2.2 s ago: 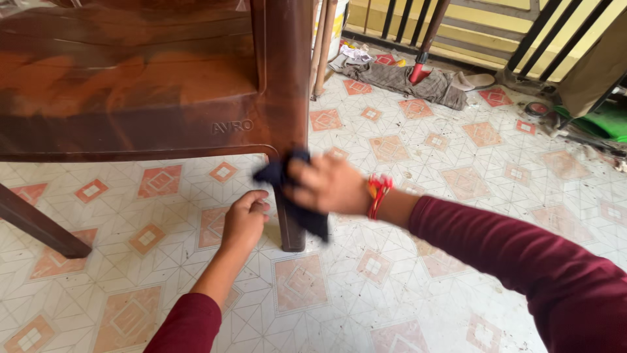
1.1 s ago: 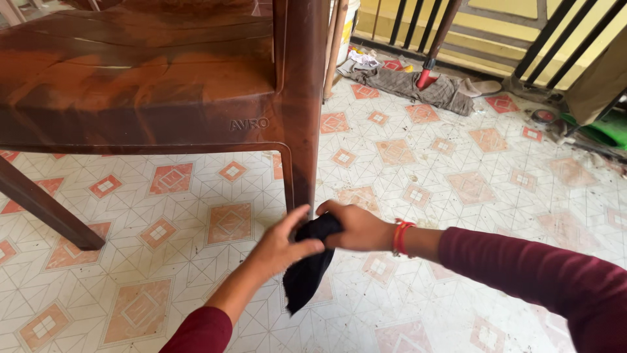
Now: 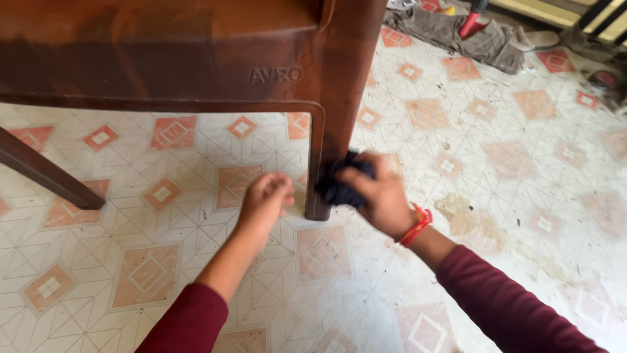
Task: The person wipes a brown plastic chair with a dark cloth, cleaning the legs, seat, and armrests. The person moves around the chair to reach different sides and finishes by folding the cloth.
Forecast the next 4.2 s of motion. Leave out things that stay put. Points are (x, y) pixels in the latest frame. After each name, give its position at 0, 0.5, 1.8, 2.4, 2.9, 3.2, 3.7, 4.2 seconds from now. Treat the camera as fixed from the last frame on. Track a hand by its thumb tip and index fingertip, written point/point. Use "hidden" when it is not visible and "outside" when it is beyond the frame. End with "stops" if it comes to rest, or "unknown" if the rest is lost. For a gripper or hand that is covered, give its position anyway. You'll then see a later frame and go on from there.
dark navy cloth: (341, 182) (332, 161) (318, 190) (306, 207) (302, 208) (330, 221) (291, 226) (303, 225)
left hand: (289, 180)/(289, 180) (291, 175)/(296, 176) (292, 202)/(287, 200) (286, 207)/(281, 205) (271, 214)/(267, 213) (271, 216)/(266, 215) (273, 218)/(268, 216) (272, 221)/(268, 219)
right hand: (355, 194)/(344, 177) (337, 175)/(335, 151) (324, 199)/(316, 188) (316, 210)/(301, 200) (312, 216)/(306, 194) (337, 225)/(331, 206) (299, 233)/(299, 219) (311, 227)/(322, 218)

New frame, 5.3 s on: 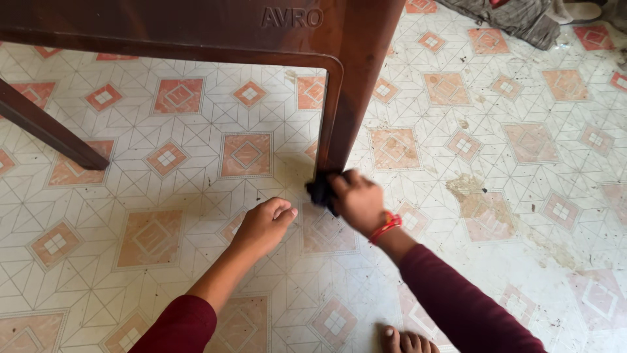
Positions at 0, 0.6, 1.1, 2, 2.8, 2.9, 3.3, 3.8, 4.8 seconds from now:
dark navy cloth: (322, 190) (343, 181) (344, 158) (371, 102) (366, 163) (365, 149) (354, 170) (364, 160) (332, 98)
left hand: (295, 210)/(289, 206) (301, 200)/(294, 196) (313, 171)/(305, 166) (315, 165)/(307, 160) (329, 175)/(320, 172) (336, 173)/(325, 169) (317, 173)/(306, 169) (328, 167)/(318, 162) (294, 144)/(305, 137)
right hand: (334, 193)/(330, 176) (352, 183)/(343, 165) (358, 163)/(345, 137) (379, 107)/(385, 78) (370, 158)/(368, 150) (368, 145)/(366, 134) (349, 171)/(352, 159) (363, 162)/(371, 148) (312, 102)/(351, 74)

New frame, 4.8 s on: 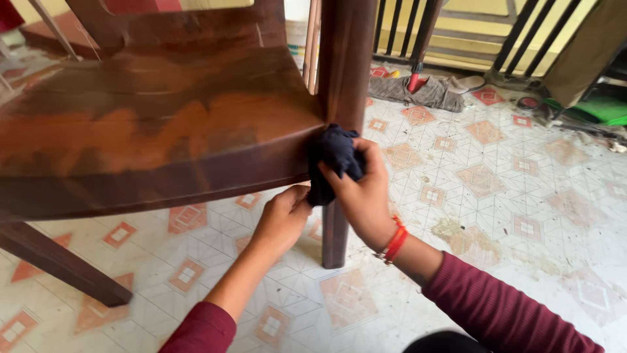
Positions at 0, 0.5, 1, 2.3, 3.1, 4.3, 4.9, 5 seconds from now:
dark navy cloth: (333, 160) (324, 160) (263, 187) (227, 191) (197, 193) (148, 262) (98, 240) (47, 225)
left hand: (308, 201)/(313, 196) (274, 219)/(280, 213) (288, 226)/(294, 227) (248, 240)/(252, 222) (167, 257)/(182, 246) (90, 316)/(93, 229) (101, 261)/(80, 232) (56, 240)/(29, 215)
right hand: (322, 165)/(340, 144) (328, 168)/(327, 140) (276, 209)/(261, 181) (235, 216)/(220, 198) (215, 217)/(186, 189) (155, 256)/(152, 226) (110, 254)/(108, 250) (112, 242)/(120, 224)

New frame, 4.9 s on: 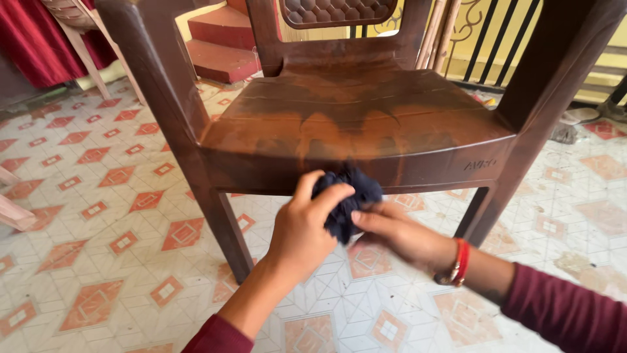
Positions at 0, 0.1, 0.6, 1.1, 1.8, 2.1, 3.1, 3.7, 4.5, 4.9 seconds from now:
dark navy cloth: (347, 199) (317, 180) (267, 173) (149, 178) (161, 182) (255, 193) (242, 127) (150, 162) (167, 197) (177, 214)
left hand: (346, 217)/(346, 188) (315, 195)/(314, 170) (279, 176)/(256, 151) (172, 174)/(144, 168) (189, 184)/(165, 174) (267, 198)/(253, 184) (236, 136)/(221, 126) (169, 163)/(135, 148) (174, 184)/(154, 184) (189, 211)/(166, 208)
right hand: (357, 211)/(342, 211) (351, 203)/(345, 193) (311, 171)/(310, 145) (299, 174)/(299, 147) (295, 174)/(295, 148) (297, 174)/(296, 149) (300, 178)/(300, 150) (296, 180)/(295, 150) (253, 204)/(245, 173) (252, 206)/(242, 174)

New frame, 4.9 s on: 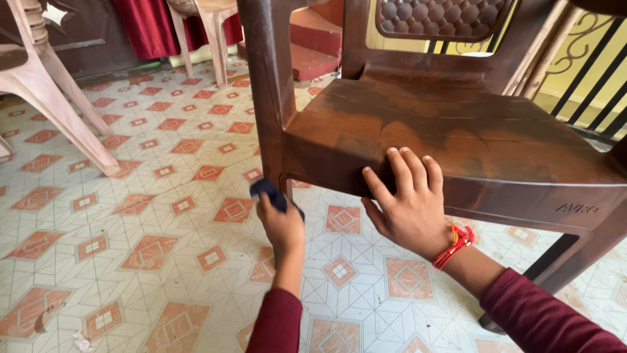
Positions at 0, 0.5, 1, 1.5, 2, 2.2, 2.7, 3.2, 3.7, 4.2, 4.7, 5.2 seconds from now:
dark navy cloth: (272, 196) (290, 202) (293, 196) (301, 213) (301, 257) (297, 244) (285, 238) (286, 227) (286, 227) (274, 209) (267, 227) (278, 251)
left hand: (284, 195)/(264, 189) (308, 223)/(287, 197) (290, 207)/(290, 178) (290, 221)/(288, 182) (291, 244)/(286, 240) (284, 228)/(290, 225) (272, 231)/(290, 218) (271, 214)/(291, 207) (270, 213)/(283, 208) (272, 196)/(268, 202) (267, 217)/(263, 223) (278, 243)/(274, 245)
right hand: (366, 200)/(367, 169) (365, 201)/(366, 170) (362, 202)/(363, 171) (363, 204)/(364, 173) (359, 203)/(360, 174) (358, 205)/(359, 176) (360, 208)/(361, 178) (347, 225)/(339, 205) (303, 232)/(307, 216) (286, 207)/(292, 189) (280, 226)/(282, 205) (294, 252)/(292, 232)

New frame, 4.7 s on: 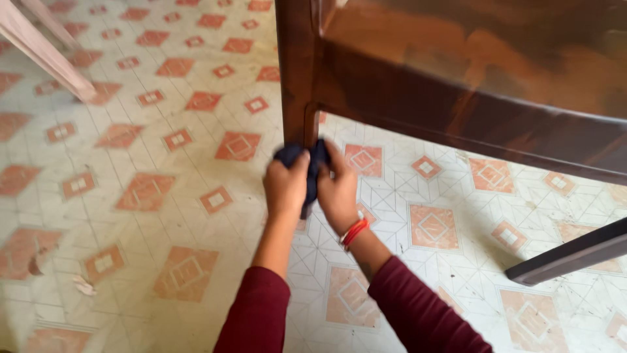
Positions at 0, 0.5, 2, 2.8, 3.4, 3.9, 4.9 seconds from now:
dark navy cloth: (305, 165) (312, 192) (317, 211) (292, 233) (340, 227) (289, 226) (323, 207)
left hand: (306, 152)/(298, 160) (315, 184)/(309, 185) (320, 201)/(317, 205) (292, 232)/(289, 229) (346, 234)/(338, 235) (296, 225)/(295, 224) (335, 207)/(335, 210)
right hand: (321, 165)/(325, 139) (330, 195)/(329, 172) (332, 213)/(336, 194) (308, 240)/(305, 221) (351, 248)/(345, 228) (313, 239)/(302, 220) (354, 222)/(343, 215)

